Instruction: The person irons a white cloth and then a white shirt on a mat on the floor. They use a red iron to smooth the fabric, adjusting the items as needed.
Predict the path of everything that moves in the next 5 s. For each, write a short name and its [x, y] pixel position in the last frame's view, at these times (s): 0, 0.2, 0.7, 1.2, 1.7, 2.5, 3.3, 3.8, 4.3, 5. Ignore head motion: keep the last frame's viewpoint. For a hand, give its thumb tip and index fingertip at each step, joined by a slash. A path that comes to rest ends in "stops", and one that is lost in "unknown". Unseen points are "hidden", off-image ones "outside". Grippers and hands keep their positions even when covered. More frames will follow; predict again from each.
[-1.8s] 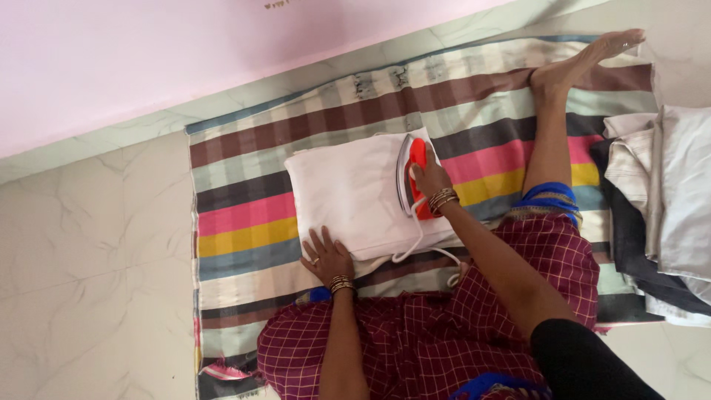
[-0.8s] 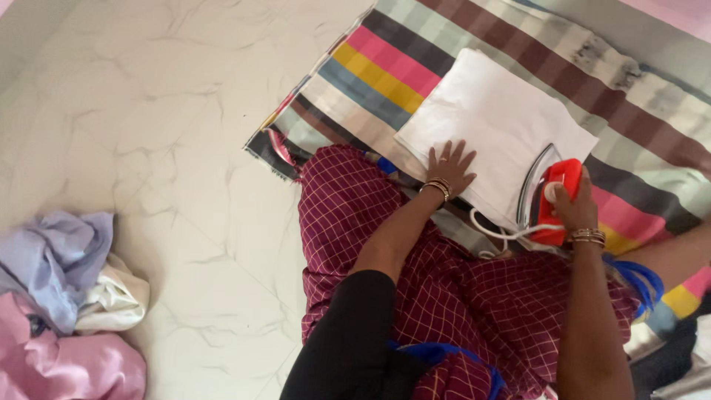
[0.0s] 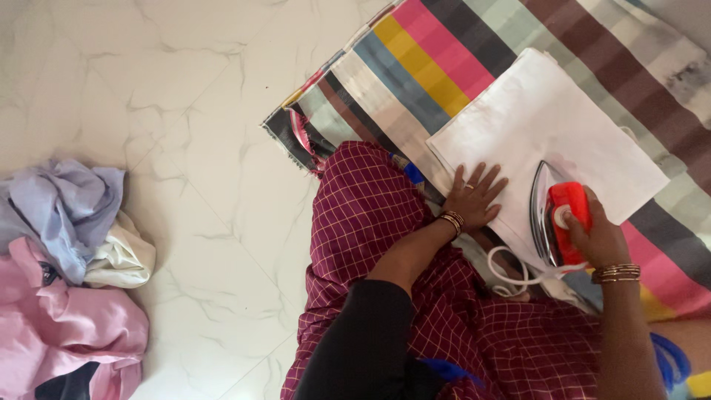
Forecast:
red iron: [560, 218] [549, 191] [524, 155] [551, 257] [523, 235] [502, 198] [550, 180] [561, 287] [607, 215] [564, 265]
left hand: [498, 206]/[505, 179] [497, 205]/[504, 178] [492, 201]/[496, 174] [485, 211]/[492, 185] [470, 216]/[471, 189] [461, 212]/[462, 185] [460, 219]/[463, 193] [471, 227]/[478, 203] [499, 252]/[519, 232] [496, 255]/[513, 232]
right hand: [567, 216]/[588, 186] [555, 187]/[572, 157] [525, 150]/[542, 126] [554, 252]/[572, 225] [529, 233]/[542, 206] [504, 193]/[518, 168] [558, 174]/[586, 158] [571, 282]/[600, 276] [626, 204]/[658, 202] [574, 258]/[608, 246]

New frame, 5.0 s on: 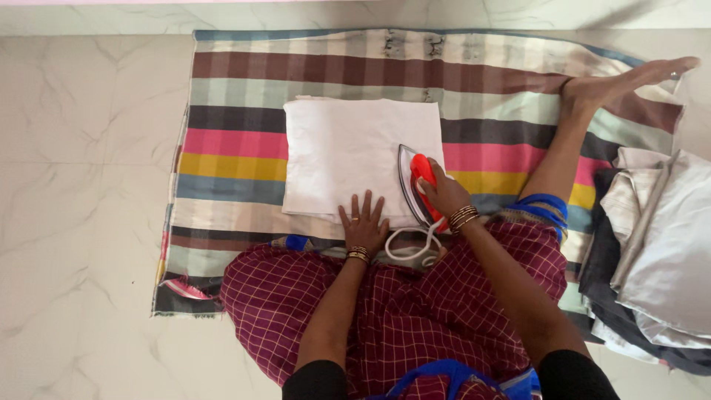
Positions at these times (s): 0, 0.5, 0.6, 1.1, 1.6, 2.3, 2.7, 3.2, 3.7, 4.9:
red iron: [422, 189] [395, 139] [391, 144] [395, 197] [348, 140] [340, 162] [305, 151] [346, 147] [377, 180] [417, 200]
left hand: [387, 221]/[381, 197] [379, 222]/[375, 199] [379, 223]/[374, 200] [368, 228]/[361, 207] [372, 229]/[365, 207] [372, 227]/[365, 207] [379, 231]/[367, 209] [376, 235]/[365, 212] [365, 229]/[359, 209] [362, 230]/[360, 211]
right hand: [421, 180]/[432, 156] [393, 128]/[405, 110] [390, 134]/[402, 113] [392, 199]/[395, 172] [345, 134]/[352, 109] [336, 157]/[338, 130] [299, 144]/[300, 119] [340, 134]/[356, 114] [369, 175]/[382, 153] [418, 192]/[433, 171]

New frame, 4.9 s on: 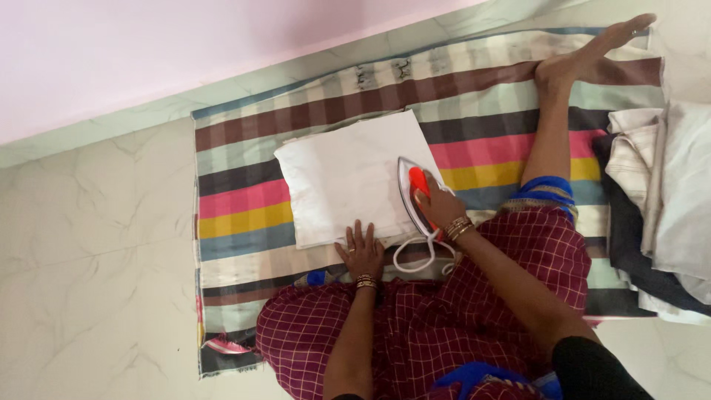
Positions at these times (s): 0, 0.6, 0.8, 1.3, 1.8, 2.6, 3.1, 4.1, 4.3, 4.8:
red iron: [421, 199] [414, 158] [429, 184] [403, 189] [381, 183] [365, 211] [323, 216] [329, 192] [377, 197] [371, 159]
left hand: [377, 241]/[371, 223] [376, 238]/[370, 220] [376, 240]/[369, 221] [371, 240]/[362, 220] [369, 236]/[359, 216] [368, 234]/[357, 222] [370, 239]/[355, 229] [369, 242]/[352, 228] [370, 242]/[354, 228] [372, 245]/[358, 229]
right hand: [419, 191]/[429, 168] [410, 143]/[421, 124] [427, 174]/[436, 152] [400, 183]/[401, 159] [377, 179]/[374, 155] [366, 208]/[354, 190] [322, 214]/[308, 198] [322, 185]/[322, 163] [369, 192]/[371, 168] [364, 154]/[369, 130]

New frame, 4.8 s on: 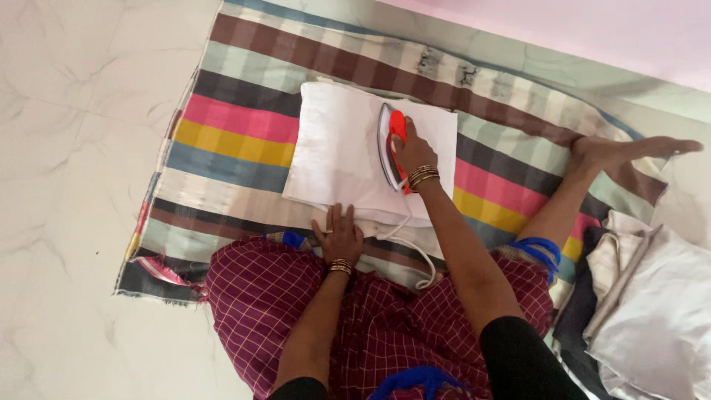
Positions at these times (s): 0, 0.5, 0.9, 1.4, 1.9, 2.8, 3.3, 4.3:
red iron: [396, 148] [423, 212] [443, 157] [431, 195] [418, 185] [403, 182] [379, 159] [359, 139]
left hand: [354, 229]/[348, 208] [353, 228]/[347, 209] [352, 229]/[349, 209] [350, 224]/[344, 205] [373, 228]/[373, 204] [374, 223]/[373, 200] [370, 228]/[369, 206] [349, 217]/[340, 195]
right hand: [393, 140]/[408, 120] [426, 204]/[441, 186] [450, 143]/[466, 132] [436, 184]/[450, 169] [423, 174]/[436, 158] [403, 175]/[413, 152] [376, 149]/[386, 130] [356, 128]/[367, 108]

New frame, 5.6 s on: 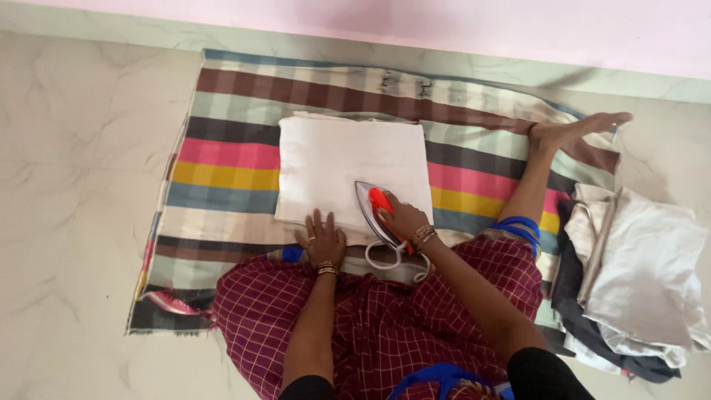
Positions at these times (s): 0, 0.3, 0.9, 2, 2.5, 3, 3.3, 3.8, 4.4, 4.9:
red iron: [382, 214] [416, 199] [412, 195] [408, 208] [416, 215] [410, 212] [405, 212] [397, 219] [390, 210] [375, 196]
left hand: [338, 231]/[329, 213] [340, 233]/[332, 214] [337, 223]/[330, 205] [377, 250]/[380, 229] [366, 263]/[376, 228] [367, 264]/[379, 232] [375, 267]/[383, 232] [357, 256]/[358, 220] [364, 262]/[362, 225] [362, 261]/[360, 224]
right hand: [381, 209]/[387, 189] [417, 189]/[429, 175] [415, 183]/[426, 174] [411, 196]/[420, 188] [410, 206]/[419, 197] [407, 205]/[415, 193] [402, 204]/[410, 190] [393, 218]/[398, 198] [390, 204]/[396, 187] [370, 189]/[377, 171]

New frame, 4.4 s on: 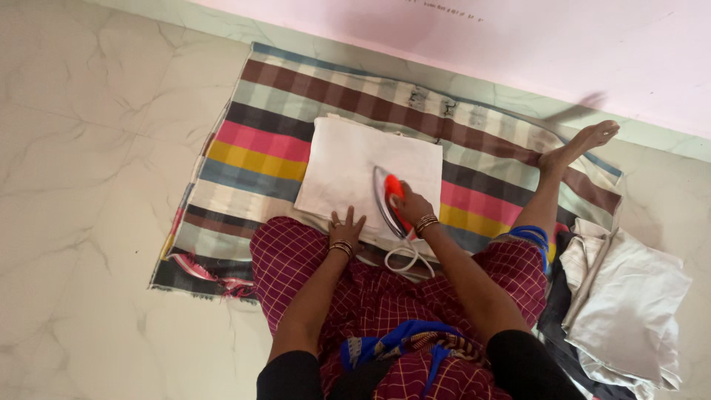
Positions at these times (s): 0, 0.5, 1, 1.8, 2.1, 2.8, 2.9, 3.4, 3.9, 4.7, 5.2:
red iron: [393, 201] [380, 186] [359, 171] [345, 178] [350, 196] [344, 204] [345, 202] [356, 203] [385, 207] [440, 211] [441, 179]
left hand: [362, 249]/[364, 214] [360, 248]/[363, 213] [361, 249]/[364, 214] [356, 247]/[360, 217] [354, 241]/[355, 215] [356, 239]/[353, 218] [355, 240]/[352, 218] [348, 235]/[349, 217] [349, 241]/[351, 217] [396, 228]/[392, 199] [393, 230]/[390, 199]
right hand: [394, 194]/[402, 180] [376, 177]/[385, 163] [355, 166]/[360, 151] [342, 174]/[344, 158] [348, 194]/[346, 176] [344, 203]/[339, 185] [344, 203]/[339, 185] [357, 202]/[352, 185] [383, 208]/[380, 191] [442, 203]/[454, 197] [446, 168]/[457, 163]

